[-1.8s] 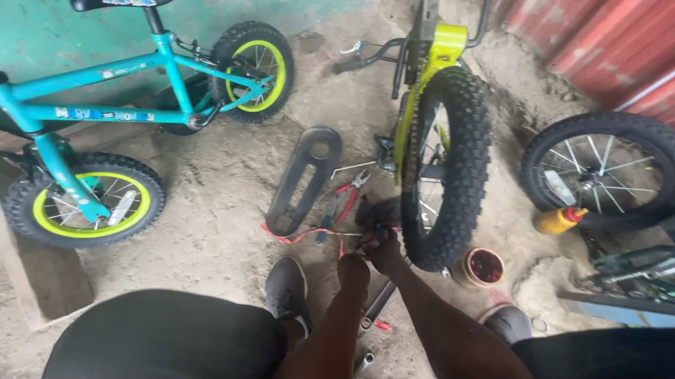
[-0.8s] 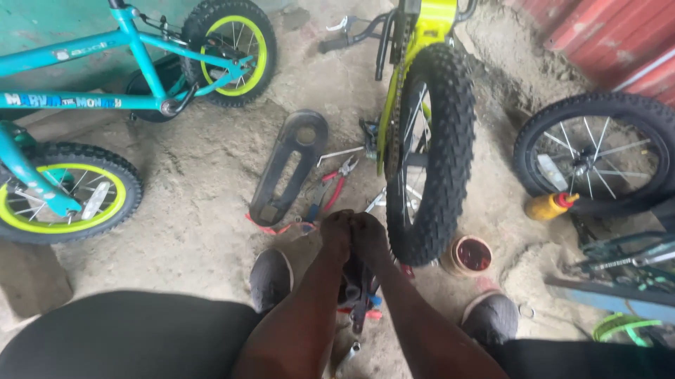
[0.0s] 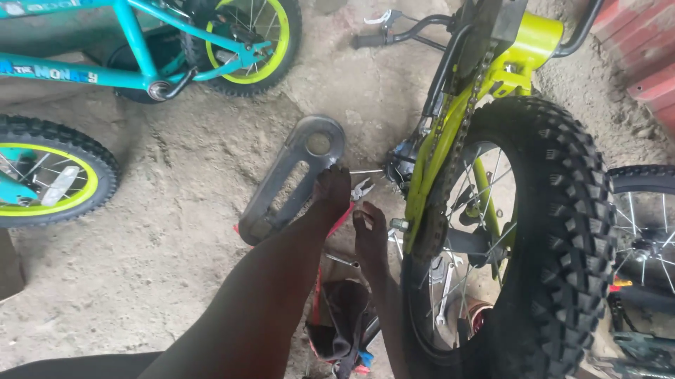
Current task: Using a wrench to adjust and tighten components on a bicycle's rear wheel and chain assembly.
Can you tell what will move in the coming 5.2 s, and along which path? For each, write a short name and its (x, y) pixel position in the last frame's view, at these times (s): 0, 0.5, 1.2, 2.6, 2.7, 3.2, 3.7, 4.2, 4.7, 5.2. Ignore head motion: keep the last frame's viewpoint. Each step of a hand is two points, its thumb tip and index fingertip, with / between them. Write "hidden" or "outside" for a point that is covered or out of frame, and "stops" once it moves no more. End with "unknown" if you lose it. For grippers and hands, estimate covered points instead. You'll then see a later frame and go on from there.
long offset ring wrench: hidden hidden hidden (359, 202) (357, 193) outside (581, 306) (622, 345) (585, 328) (582, 328)
left hand: (343, 185)/(340, 176) (344, 183)/(343, 170) (351, 177)/(347, 167) (341, 277)/(342, 260) (331, 273)/(340, 276) (431, 207)/(443, 201) (470, 238)/(479, 247) (459, 246)/(479, 249) (410, 202)/(405, 218) (409, 205)/(409, 221)
right hand: (357, 211)/(365, 205) (330, 227)/(358, 195) (309, 238)/(319, 197) (350, 209)/(344, 208) (348, 214)/(336, 201) outside (596, 304)/(523, 290) (572, 332)/(528, 327) (490, 352)/(505, 316) (489, 353)/(508, 316)

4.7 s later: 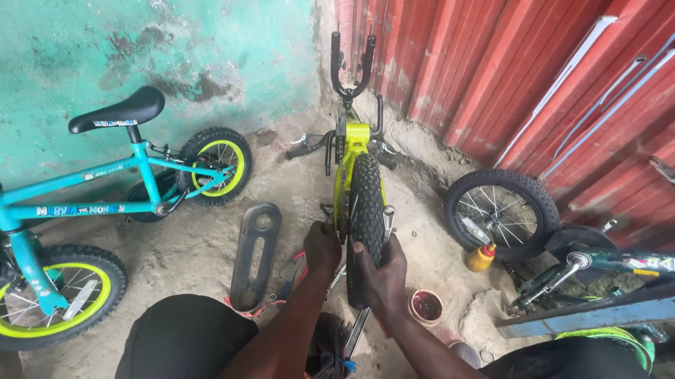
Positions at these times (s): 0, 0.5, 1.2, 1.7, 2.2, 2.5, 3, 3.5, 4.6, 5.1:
long offset ring wrench: (387, 226) (385, 226) (415, 227) (400, 227) (400, 225) (412, 220) (363, 205) (343, 214) (405, 245) (408, 247)
left hand: (328, 223)/(330, 235) (326, 221)/(331, 233) (321, 218)/(328, 231) (322, 216)/(330, 227) (325, 213)/(332, 228) (306, 209)/(311, 218) (338, 188)/(343, 185) (330, 193)/(349, 191) (327, 226)/(329, 227) (319, 231)/(326, 229)
right hand: (357, 248)/(365, 238) (356, 248)/(363, 235) (406, 225)/(403, 227) (390, 215)/(384, 215) (394, 219)/(388, 229) (406, 212)/(403, 219) (358, 211)/(363, 199) (348, 228)/(343, 207) (399, 232)/(396, 227) (394, 229)/(393, 230)

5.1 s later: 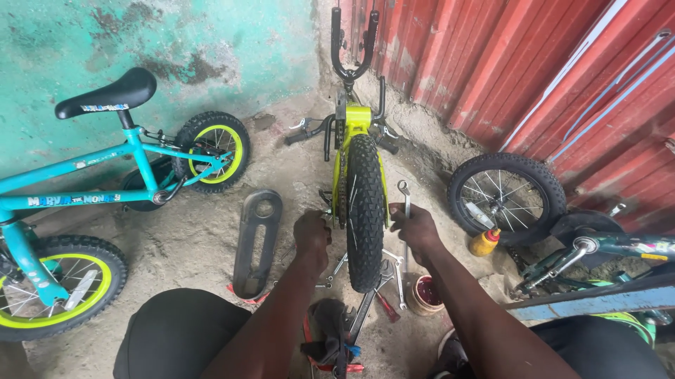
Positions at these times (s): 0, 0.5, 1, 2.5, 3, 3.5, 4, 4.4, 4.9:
long offset ring wrench: (406, 226) (341, 193) (386, 166) (414, 227) (415, 229) (413, 231) (412, 230) (416, 235) (404, 218)
left hand: (316, 211)/(323, 210) (272, 203)/(318, 185) (334, 190)/(341, 175) (430, 298)/(436, 305) (429, 297)/(427, 309) (429, 304)/(427, 310) (343, 182)/(350, 198) (327, 204)/(331, 218) (326, 204)/(335, 218)
right hand: (392, 209)/(391, 210) (333, 206)/(333, 187) (372, 185)/(367, 178) (401, 214)/(395, 209) (401, 223)/(401, 212) (401, 216)/(398, 217) (395, 216)/(393, 213) (398, 216)/(395, 213) (408, 214)/(395, 217)

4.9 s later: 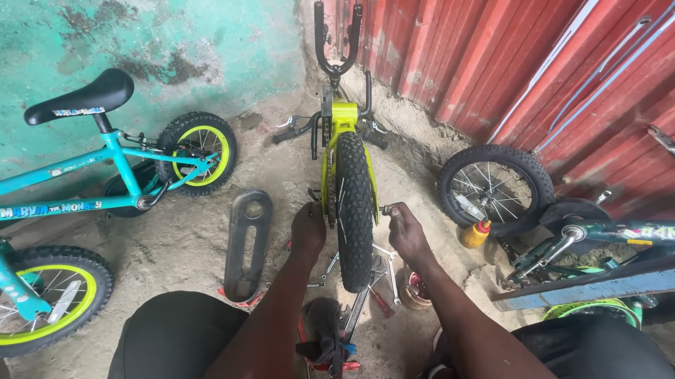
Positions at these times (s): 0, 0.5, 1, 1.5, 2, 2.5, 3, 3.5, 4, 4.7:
long offset ring wrench: (392, 214) (389, 216) (403, 260) (428, 219) (397, 250) (396, 251) (396, 245) (395, 248) (395, 250) (380, 252)
right hand: (397, 210)/(383, 213) (395, 204)/(378, 211) (420, 233)/(411, 242) (418, 199)/(400, 205) (387, 219)/(382, 214) (387, 221)/(390, 208) (392, 209)/(386, 204) (386, 217)/(385, 208) (387, 222)/(383, 212) (387, 216)/(386, 200)

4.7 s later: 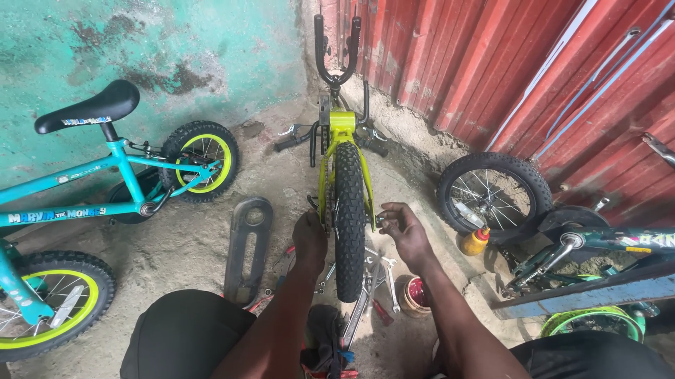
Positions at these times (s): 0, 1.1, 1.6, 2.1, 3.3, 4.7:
long offset ring wrench: (378, 258) (381, 222) (382, 222) (382, 222) hidden hidden
right hand: (385, 223)/(383, 206) (373, 237)/(377, 224) (379, 236)/(385, 223) (368, 233)/(378, 214) (381, 239)/(384, 225) (384, 212)/(377, 234)

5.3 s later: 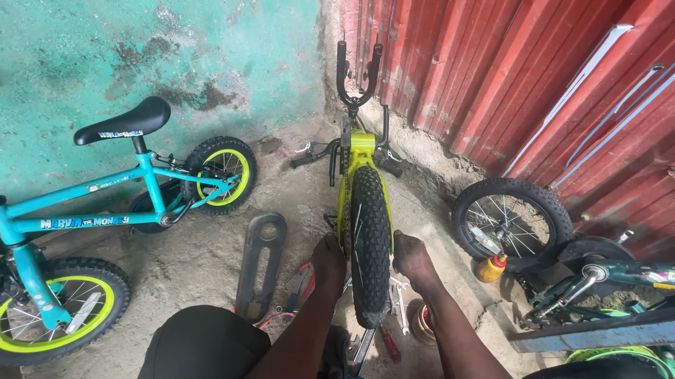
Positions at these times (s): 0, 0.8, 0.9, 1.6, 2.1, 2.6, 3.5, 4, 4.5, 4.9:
silver combination wrench: (402, 310) (402, 310) (402, 310) (402, 310) (402, 310) (402, 310) (402, 310) (402, 310) (396, 273) (418, 260)
left hand: (328, 234)/(341, 247) (328, 234)/(342, 248) (327, 232)/(341, 246) (331, 225)/(329, 223) (318, 224)/(317, 225) (325, 235)/(340, 249) (328, 237)/(344, 253) (322, 241)/(338, 261) (351, 317)/(343, 321) (349, 334)/(343, 333)
right hand: (397, 239)/(388, 249) (401, 232)/(393, 256) (398, 235)/(389, 251) (397, 235)/(388, 254) (396, 233)/(388, 250) (401, 229)/(389, 256) (400, 237)/(390, 252) (392, 309)/(394, 309) (380, 323)/(380, 324) (409, 289)/(402, 286)

